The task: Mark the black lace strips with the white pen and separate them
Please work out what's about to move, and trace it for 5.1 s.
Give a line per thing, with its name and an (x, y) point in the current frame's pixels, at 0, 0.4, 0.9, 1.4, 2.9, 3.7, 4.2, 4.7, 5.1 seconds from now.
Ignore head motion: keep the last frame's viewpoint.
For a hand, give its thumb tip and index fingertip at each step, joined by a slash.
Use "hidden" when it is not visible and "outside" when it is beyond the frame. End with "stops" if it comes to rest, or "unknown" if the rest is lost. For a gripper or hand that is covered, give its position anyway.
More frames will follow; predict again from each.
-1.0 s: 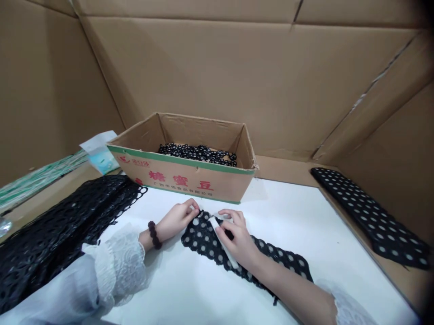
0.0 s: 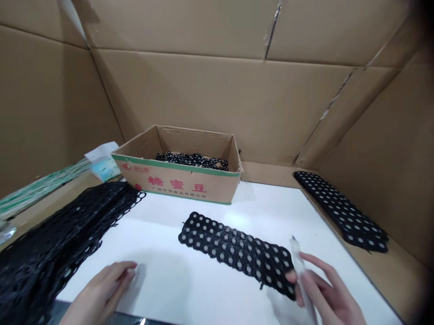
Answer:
white pen: (302, 278) (214, 236) (207, 224) (208, 229) (209, 236) (213, 230) (212, 233) (214, 231) (216, 232)
black lace strip with round holes: (237, 251) (237, 251) (237, 251) (239, 246) (241, 242) stops
left hand: (130, 276)/(133, 269) (168, 253)/(171, 238) (167, 258)/(178, 237) (187, 232)/(186, 230) (192, 226)/(187, 232) (188, 220)/(184, 227) (190, 224)/(188, 230) (188, 219)/(186, 226) (188, 218)/(186, 226)
right hand: (301, 276)/(298, 256) (219, 224)/(201, 225) (200, 226)/(198, 229) (203, 233)/(202, 230) (202, 232)/(204, 232) (204, 228)/(209, 228) (202, 231)/(206, 231) (205, 226)/(210, 229) (205, 227)/(210, 230)

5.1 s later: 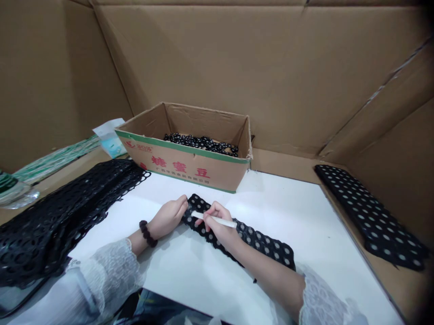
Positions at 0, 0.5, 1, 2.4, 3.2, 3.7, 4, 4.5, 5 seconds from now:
white pen: (214, 219) (215, 217) (214, 218) (213, 219) (205, 226) (208, 225) (206, 226) (207, 227) (209, 224)
left hand: (188, 202)/(185, 209) (187, 202)/(184, 209) (188, 202)/(184, 210) (189, 212)/(181, 222) (184, 219)/(178, 228) (182, 215)/(175, 228) (183, 220)/(178, 230) (181, 215)/(176, 227) (182, 216)/(175, 229)
right hand: (204, 213)/(208, 216) (205, 211)/(211, 215) (204, 211)/(211, 214) (203, 211)/(209, 217) (197, 222)/(198, 222) (200, 223)/(199, 236) (195, 221)/(196, 235) (198, 225)/(198, 239) (199, 222)/(199, 237)

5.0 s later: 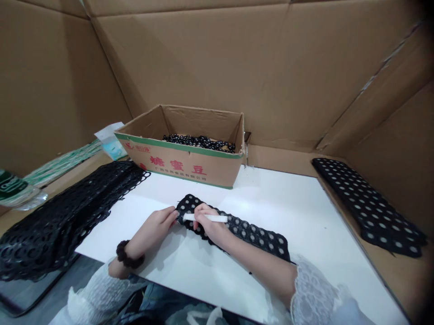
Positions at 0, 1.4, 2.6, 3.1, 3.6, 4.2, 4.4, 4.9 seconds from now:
white pen: (205, 218) (204, 219) (223, 208) (221, 202) (218, 203) (218, 206) (218, 206) (221, 206)
black lace strip with round holes: (233, 229) (232, 231) (232, 236) (229, 232) (224, 234) stops
left hand: (180, 211)/(173, 223) (177, 212)/(172, 221) (195, 193)/(199, 196) (198, 189)/(201, 189) (199, 187)/(197, 199) (200, 192)/(198, 197) (198, 189)/(198, 197) (198, 187)/(197, 193)
right hand: (196, 216)/(195, 230) (195, 215)/(196, 231) (216, 195)/(214, 207) (216, 193)/(214, 206) (212, 202)/(214, 213) (209, 200)/(211, 213) (211, 199)/(212, 213) (215, 198)/(214, 212)

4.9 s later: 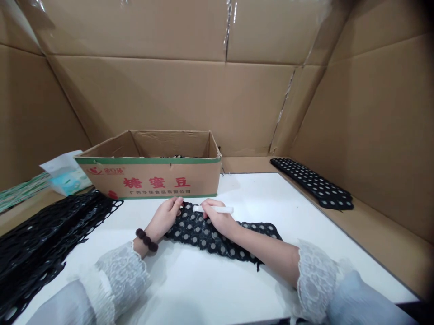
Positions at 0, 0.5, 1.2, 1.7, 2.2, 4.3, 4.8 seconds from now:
white pen: (213, 209) (213, 215) (212, 214) (211, 214) (211, 216) stops
left hand: (186, 197)/(185, 206) (180, 196)/(179, 206) (176, 192)/(174, 202) (175, 191)/(175, 200) (169, 190)/(166, 198) unknown
right hand: (204, 203)/(207, 218) (202, 207)/(204, 219) (202, 207)/(203, 217) (201, 207)/(203, 218) (202, 209)/(207, 220) (199, 213)/(206, 222) (200, 213)/(204, 223)

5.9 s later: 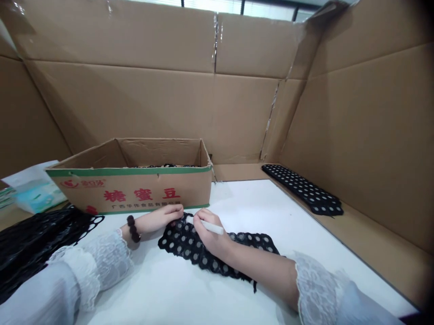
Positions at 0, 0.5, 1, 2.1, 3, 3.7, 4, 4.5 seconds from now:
white pen: (205, 225) (202, 230) (205, 218) (204, 219) (196, 234) (201, 224) (198, 228) (201, 224)
left hand: (185, 212)/(183, 219) (187, 220)/(180, 225) (183, 219)/(176, 224) (178, 218)/(170, 229) (177, 234)/(167, 241) (176, 230)/(176, 235) (176, 231)/(167, 238) (177, 230)/(173, 237)
right hand: (196, 216)/(201, 229) (192, 219)/(194, 225) (198, 216)/(199, 230) (194, 215)/(199, 228) (185, 229)/(190, 234) (191, 221)/(190, 236) (186, 224)/(189, 239) (191, 222)/(192, 237)

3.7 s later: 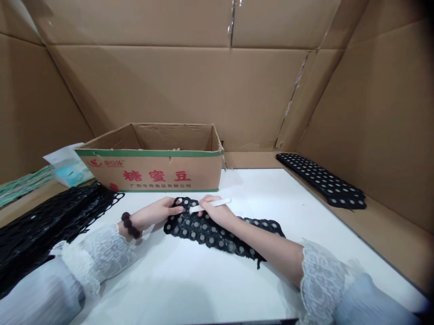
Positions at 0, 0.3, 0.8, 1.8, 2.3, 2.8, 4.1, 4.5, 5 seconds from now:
white pen: (210, 205) (208, 208) (210, 206) (209, 209) (209, 207) (207, 217) (210, 210) (209, 213) (207, 215)
left hand: (187, 208)/(186, 213) (187, 209)/(179, 215) (188, 209)/(184, 215) (185, 209)/(177, 216) (185, 207)/(178, 214) (185, 212)/(184, 217) (186, 210)/(187, 204) (185, 215)/(187, 213) (183, 215)/(184, 213)
right hand: (201, 202)/(200, 215) (196, 204)/(199, 217) (200, 203)/(202, 216) (198, 206)/(200, 219) (199, 203)/(199, 215) (196, 209)/(196, 216) (199, 204)/(200, 211) (197, 207)/(200, 211) (196, 209)/(197, 207)

